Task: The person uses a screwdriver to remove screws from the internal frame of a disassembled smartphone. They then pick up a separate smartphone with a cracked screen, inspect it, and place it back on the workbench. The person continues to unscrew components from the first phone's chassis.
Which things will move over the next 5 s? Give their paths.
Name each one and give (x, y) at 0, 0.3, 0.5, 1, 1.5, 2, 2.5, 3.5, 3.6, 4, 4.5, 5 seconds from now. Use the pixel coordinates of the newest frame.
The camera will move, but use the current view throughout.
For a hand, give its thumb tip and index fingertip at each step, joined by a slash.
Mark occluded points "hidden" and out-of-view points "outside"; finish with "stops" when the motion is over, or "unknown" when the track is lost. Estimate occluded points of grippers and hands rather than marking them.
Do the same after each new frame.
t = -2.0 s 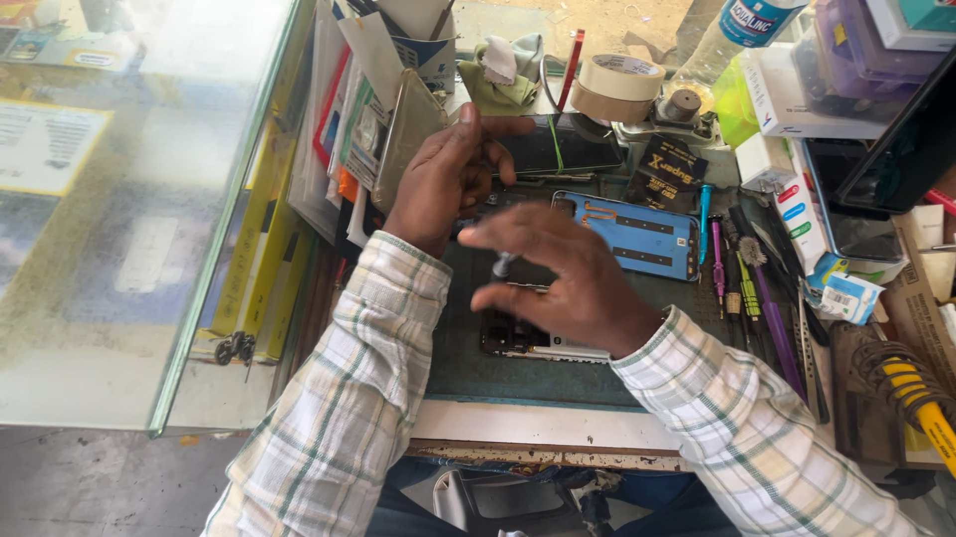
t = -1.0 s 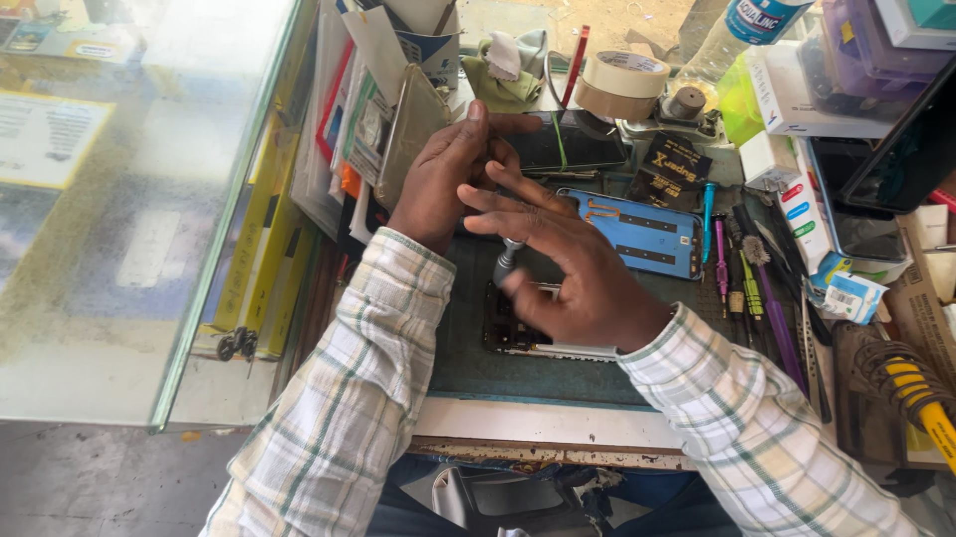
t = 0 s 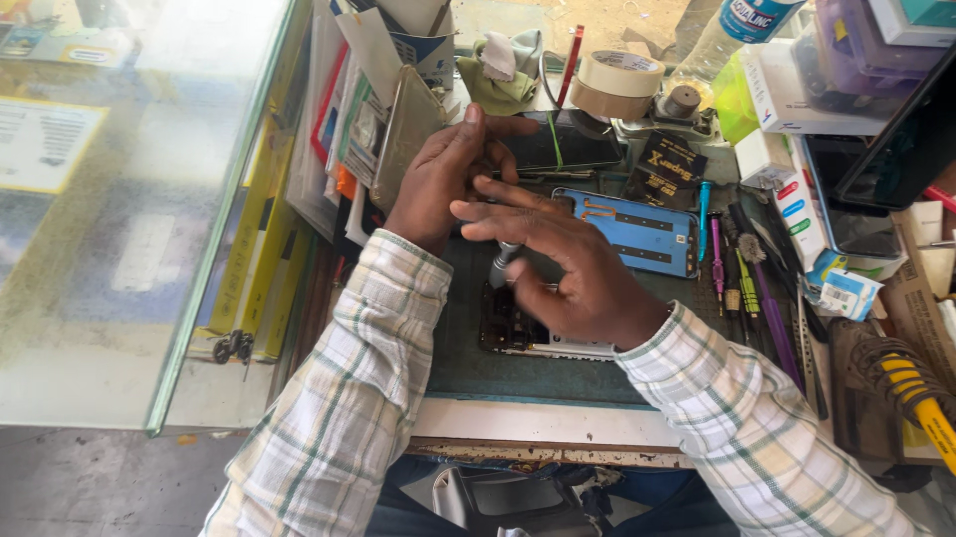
grey precision screwdriver: (503, 263) (501, 260) (502, 264) (504, 256) (562, 189) (608, 151) (636, 128) (568, 229) (567, 220) (552, 265) (529, 285) (532, 297)
left hand: (470, 105)/(529, 129) (468, 104)/(528, 129) (469, 103)/(529, 128) (470, 103)/(531, 125) (514, 145)/(538, 151) (553, 208)/(551, 212) (578, 238)/(570, 232) (504, 125)/(528, 122) (507, 133)/(529, 125) (483, 114)/(522, 121) (494, 123)/(529, 136) (509, 133)/(535, 148)
right hand: (518, 265)/(467, 234) (503, 291)/(467, 235) (531, 270)/(470, 234) (508, 280)/(473, 208) (555, 214)/(568, 115) (592, 174)/(634, 74) (619, 142)/(680, 58) (576, 249)/(540, 228) (562, 235)/(530, 201) (541, 281)/(535, 258) (517, 303)/(495, 277) (526, 323)/(488, 291)

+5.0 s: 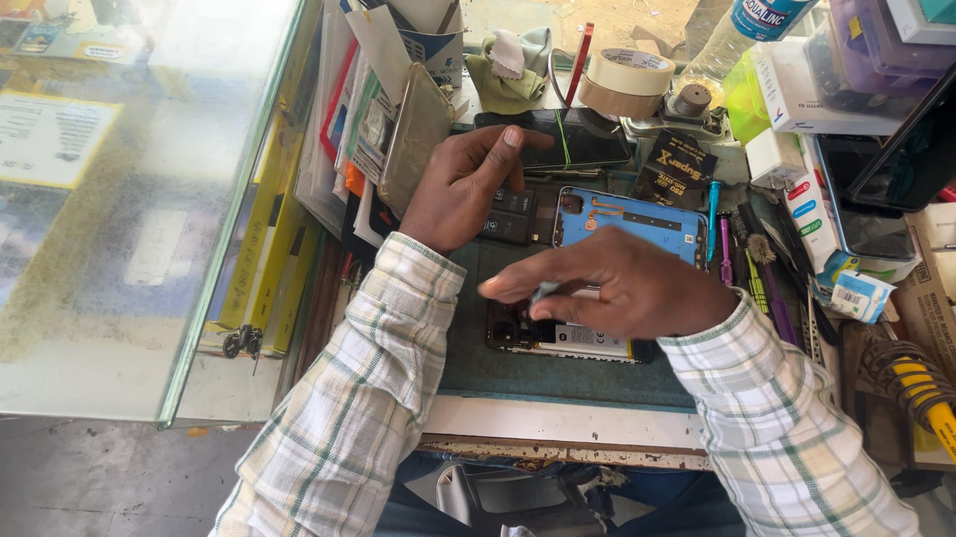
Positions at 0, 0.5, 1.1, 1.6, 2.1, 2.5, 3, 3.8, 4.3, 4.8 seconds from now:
grey precision screwdriver: (541, 295) (533, 288) (535, 283) (534, 284) (535, 285) (538, 288) (539, 293) (534, 279) (564, 236) (622, 172)
left hand: (519, 130)/(544, 146) (517, 130)/(542, 146) (517, 128)/(543, 147) (519, 130)/(541, 150) (518, 133)/(542, 152) (520, 132)/(542, 154) (522, 134)/(546, 156) (519, 133)/(544, 156) (544, 169)/(548, 161) (565, 242)/(570, 230)
right hand: (535, 320)/(497, 289) (561, 307)/(480, 266) (527, 314)/(493, 248) (535, 313)/(489, 254) (535, 311)/(490, 264) (560, 289)/(491, 264) (561, 298)/(486, 276) (526, 311)/(480, 245) (566, 262)/(548, 195) (606, 195)/(620, 106)

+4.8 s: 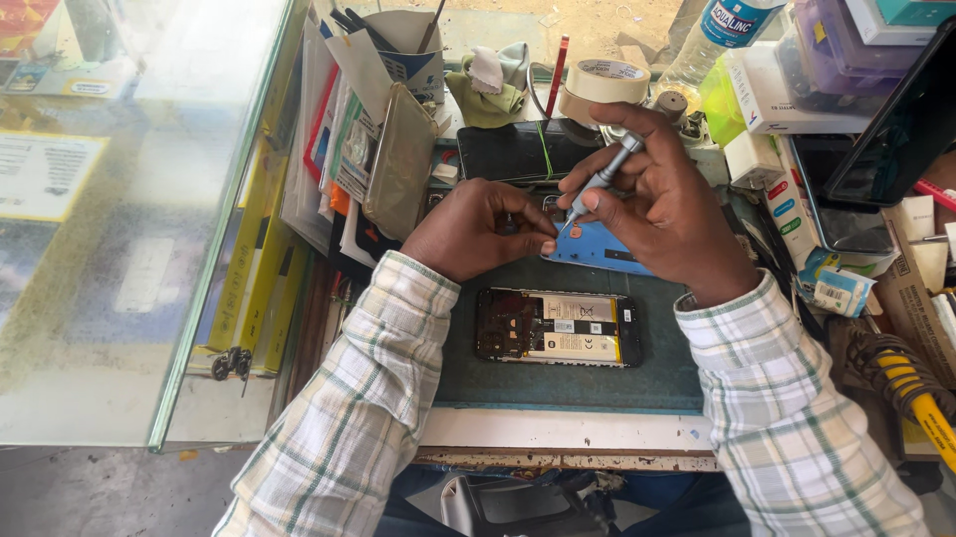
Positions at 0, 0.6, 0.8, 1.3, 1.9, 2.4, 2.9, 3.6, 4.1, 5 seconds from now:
grey precision screwdriver: (600, 179) (610, 173) (603, 180) (624, 163) (567, 220) (550, 280) (543, 271) (498, 285) (485, 305) (499, 282)
left hand: (551, 250)/(556, 237) (554, 246)/(562, 236) (556, 255)/(551, 237) (558, 255)/(557, 243) (505, 155)/(503, 160) (514, 161)/(520, 165) (521, 166)/(521, 170) (524, 168)/(523, 174) (528, 168)/(526, 172) (518, 170)/(523, 175)
right hand: (586, 203)/(595, 116) (594, 189)/(604, 99) (587, 195)/(596, 105) (604, 176)/(627, 87) (559, 245)/(527, 196) (535, 346)/(527, 291) (527, 296)/(527, 277) (487, 310)/(482, 297) (486, 325)/(453, 298) (472, 310)/(463, 262)

